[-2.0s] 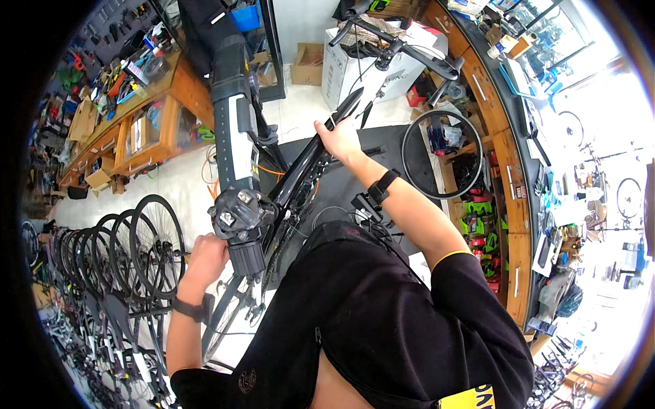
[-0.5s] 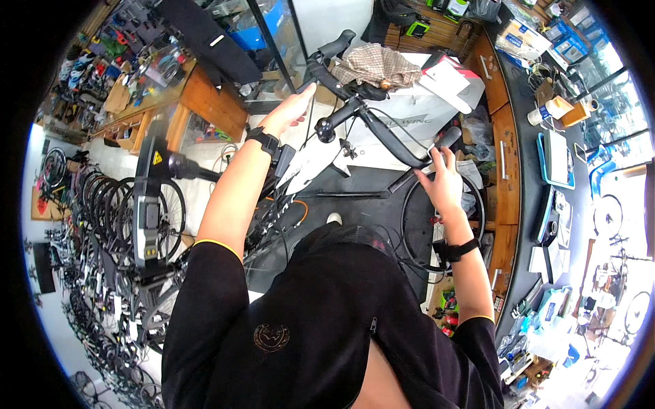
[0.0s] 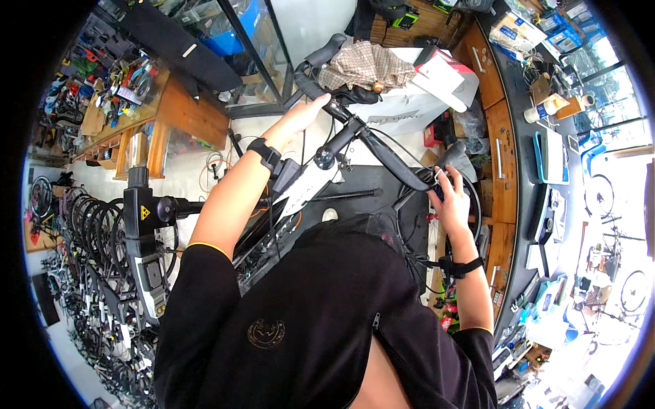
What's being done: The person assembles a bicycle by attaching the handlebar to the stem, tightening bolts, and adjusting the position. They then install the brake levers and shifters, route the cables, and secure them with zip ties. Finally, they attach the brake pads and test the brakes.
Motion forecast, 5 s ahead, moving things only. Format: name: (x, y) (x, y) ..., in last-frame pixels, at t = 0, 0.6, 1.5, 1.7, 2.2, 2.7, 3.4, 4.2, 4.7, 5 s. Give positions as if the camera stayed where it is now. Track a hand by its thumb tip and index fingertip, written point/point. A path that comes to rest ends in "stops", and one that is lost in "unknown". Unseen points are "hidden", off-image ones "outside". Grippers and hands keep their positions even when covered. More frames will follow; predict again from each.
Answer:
black cable housing: (330, 131) (324, 128) (324, 128) (322, 128) (327, 129) (316, 126) (325, 132) (328, 124) stops
left hand: (330, 95)/(320, 110) (330, 94)/(322, 112) (327, 94)/(330, 108) (324, 93)/(328, 104) (329, 114)/(326, 121) (319, 133)/(321, 135) (351, 106)/(339, 124) (342, 105)/(338, 114) stops

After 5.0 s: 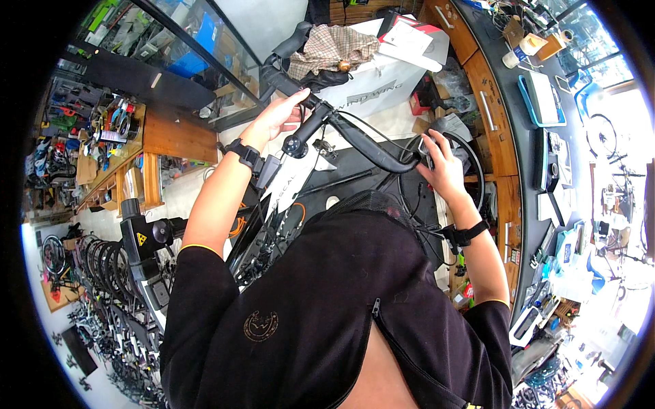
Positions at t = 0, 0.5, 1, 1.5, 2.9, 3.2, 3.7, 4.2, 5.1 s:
black drop handlebar: (323, 110) (320, 108) (318, 107) (319, 104) (335, 70) (353, 64) (356, 65) (358, 88) (340, 95)
silver hex key: (422, 147) (418, 133) (424, 124) (424, 116) hidden hidden hidden hidden hidden
left hand: (306, 89)/(309, 107) (301, 91)/(305, 99) (297, 115)/(305, 114) (305, 129)/(309, 128) (198, 330)/(198, 326) (201, 298)/(203, 288) (191, 311)/(189, 305) (196, 316)/(198, 313) (198, 315)/(195, 310)
right hand: (420, 166)/(424, 135) (423, 151)/(420, 125) (425, 141)/(424, 116) (428, 134)/(422, 109) (428, 105)/(427, 80) (439, 111)/(440, 87) (444, 125)/(452, 104) (432, 146)/(440, 115) (421, 150)/(432, 129)

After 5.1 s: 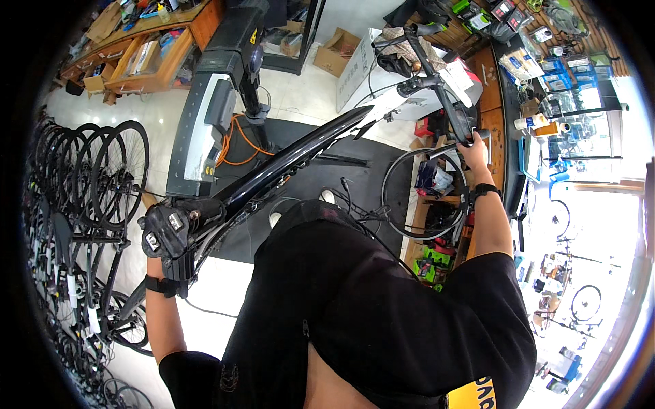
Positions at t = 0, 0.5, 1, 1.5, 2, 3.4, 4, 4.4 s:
black drop handlebar: (432, 79) (442, 78) (441, 70) (444, 73) (440, 88) (424, 92) stops
silver hex key: hidden hidden hidden hidden hidden (378, 227) (186, 320) (129, 321)
thin steel brake cable: hidden hidden (203, 194) (206, 191) hidden (201, 190) (125, 236) (99, 297)
left hand: (177, 216)/(176, 207) (185, 209)/(184, 202) (182, 214)/(187, 204) (185, 207)/(184, 199) (127, 237)/(122, 234) (181, 204)/(187, 195) (97, 263)/(95, 259) (74, 283)/(77, 274)
right hand: (458, 145)/(469, 135) (462, 139)/(473, 125) (463, 136)/(475, 123) (470, 148)/(484, 136) (455, 170)/(470, 158) (379, 233)/(379, 232) (194, 325)/(191, 312) (132, 322)/(122, 298)

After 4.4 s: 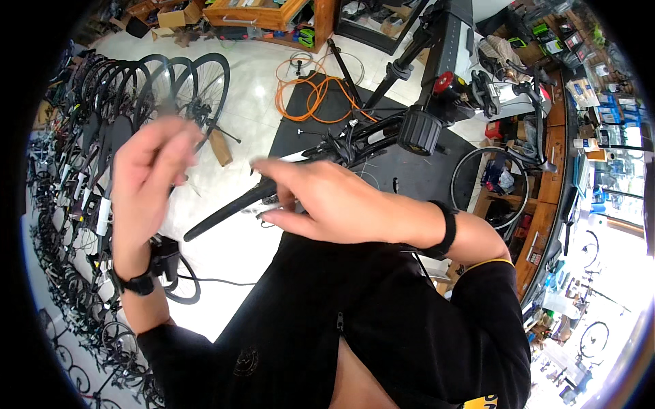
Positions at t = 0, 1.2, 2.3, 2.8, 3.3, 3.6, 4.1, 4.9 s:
silver hex key: (266, 214) (391, 109) (373, 106) (371, 138) (385, 147) (392, 132) hidden hidden
thin steel brake cable: (194, 187) (360, 118) (358, 117) (288, 141) (203, 199) (237, 200) hidden hidden
left hand: (183, 136)/(193, 129) (334, 133)/(336, 127) (345, 131)/(341, 127) (247, 148)/(242, 148) (146, 235)/(145, 236) (160, 191)/(158, 191) (321, 146)/(330, 125) (385, 121)/(384, 116)
right hand: (275, 215)/(269, 179) (377, 107)/(373, 113) (358, 108)/(360, 116) (363, 145)/(372, 136) (379, 161)/(382, 152) (393, 145)/(393, 129) (479, 144)/(482, 147) (533, 137)/(540, 141)

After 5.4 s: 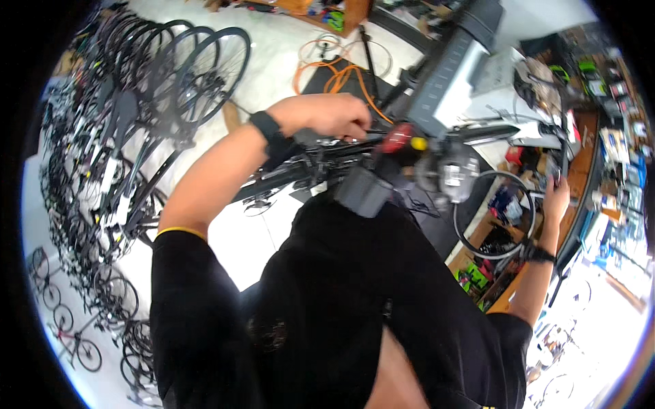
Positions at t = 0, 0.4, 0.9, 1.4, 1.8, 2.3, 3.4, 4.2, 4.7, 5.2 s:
black drop handlebar: (563, 133) (559, 132) (564, 139) (563, 136) (563, 130) (564, 131) (559, 132) (562, 129) (552, 130) (549, 126)
left hand: (361, 137)/(353, 135) (364, 139)/(358, 133) (362, 134)/(353, 133) (356, 139)/(351, 137) (316, 148)/(322, 138) (305, 142)/(303, 140) (273, 169)/(273, 159) (517, 92)/(512, 80) (515, 96)/(502, 82) (505, 86)/(498, 76)
right hand: (552, 176)/(559, 176) (524, 152)/(525, 149) (542, 188)/(560, 196) (549, 193)/(557, 198) (549, 191)/(556, 195) (550, 190)/(557, 195) (544, 189)/(556, 194) (547, 190)/(560, 182) (550, 210)/(559, 197) (553, 206)/(563, 193)

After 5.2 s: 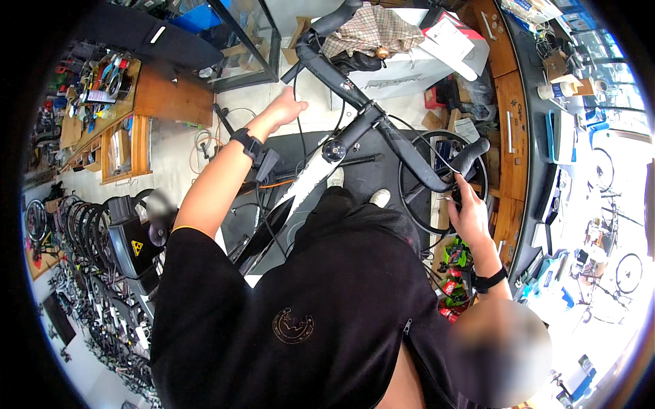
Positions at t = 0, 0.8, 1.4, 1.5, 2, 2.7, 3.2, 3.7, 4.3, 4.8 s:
black drop handlebar: (372, 113) (367, 111) (360, 107) (360, 108) (367, 111) (367, 111) (365, 111) stops
silver hex key: (447, 198) (449, 196) (450, 178) (450, 179) (448, 176) (450, 175) (449, 174) (451, 177) (453, 183) (455, 183)
black cable housing: (299, 121) (338, 120) (330, 113) (331, 114) (339, 123) (329, 122) (333, 126) (333, 125) (333, 119) (334, 116)
left hand: (307, 100)/(298, 92) (344, 109)/(352, 112) (335, 120)/(340, 120) (334, 124)/(341, 124) (342, 140)/(342, 138) (337, 143)/(335, 142) (322, 159)/(335, 142) (334, 111)/(352, 112) (355, 89)/(359, 104) (356, 92)/(349, 104)
right hand: (452, 201)/(460, 175) (452, 199)/(458, 171) (455, 179)/(460, 153) (456, 178)/(460, 151) (459, 177)/(463, 151) (462, 176)/(464, 150) (460, 173)/(463, 148) (459, 178)/(463, 149) (457, 185)/(459, 159) (456, 186)/(458, 159)

